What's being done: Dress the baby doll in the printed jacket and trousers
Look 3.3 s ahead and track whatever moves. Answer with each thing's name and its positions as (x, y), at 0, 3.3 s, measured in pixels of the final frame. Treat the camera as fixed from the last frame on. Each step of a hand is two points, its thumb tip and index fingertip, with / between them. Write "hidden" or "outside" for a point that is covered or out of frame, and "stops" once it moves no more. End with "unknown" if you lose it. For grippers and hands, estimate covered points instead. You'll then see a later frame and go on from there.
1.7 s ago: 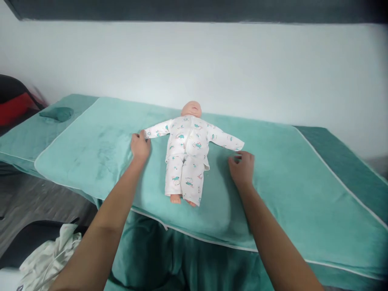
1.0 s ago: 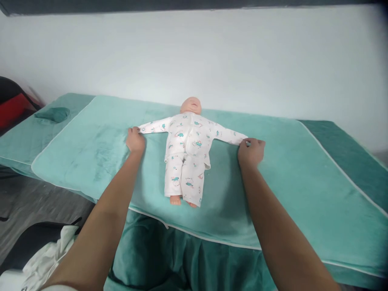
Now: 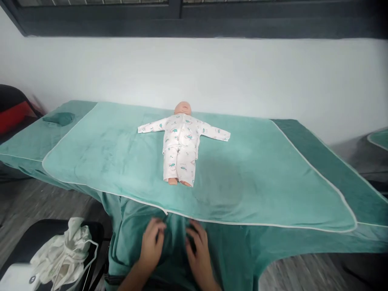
left hand: (159, 229)/(165, 229) (61, 255)/(65, 237)
right hand: (189, 237)/(185, 229) (188, 219)/(187, 214)

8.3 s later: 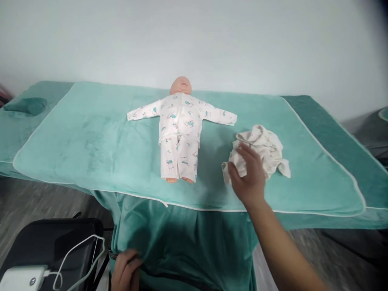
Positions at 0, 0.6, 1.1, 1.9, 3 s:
left hand: (133, 263)/(143, 262) (178, 104)/(184, 100) (179, 99)/(183, 94) stops
right hand: (230, 163)/(234, 148) (199, 111)/(199, 110) (187, 95)/(184, 92) (188, 95)/(186, 95) (189, 96)/(188, 93)

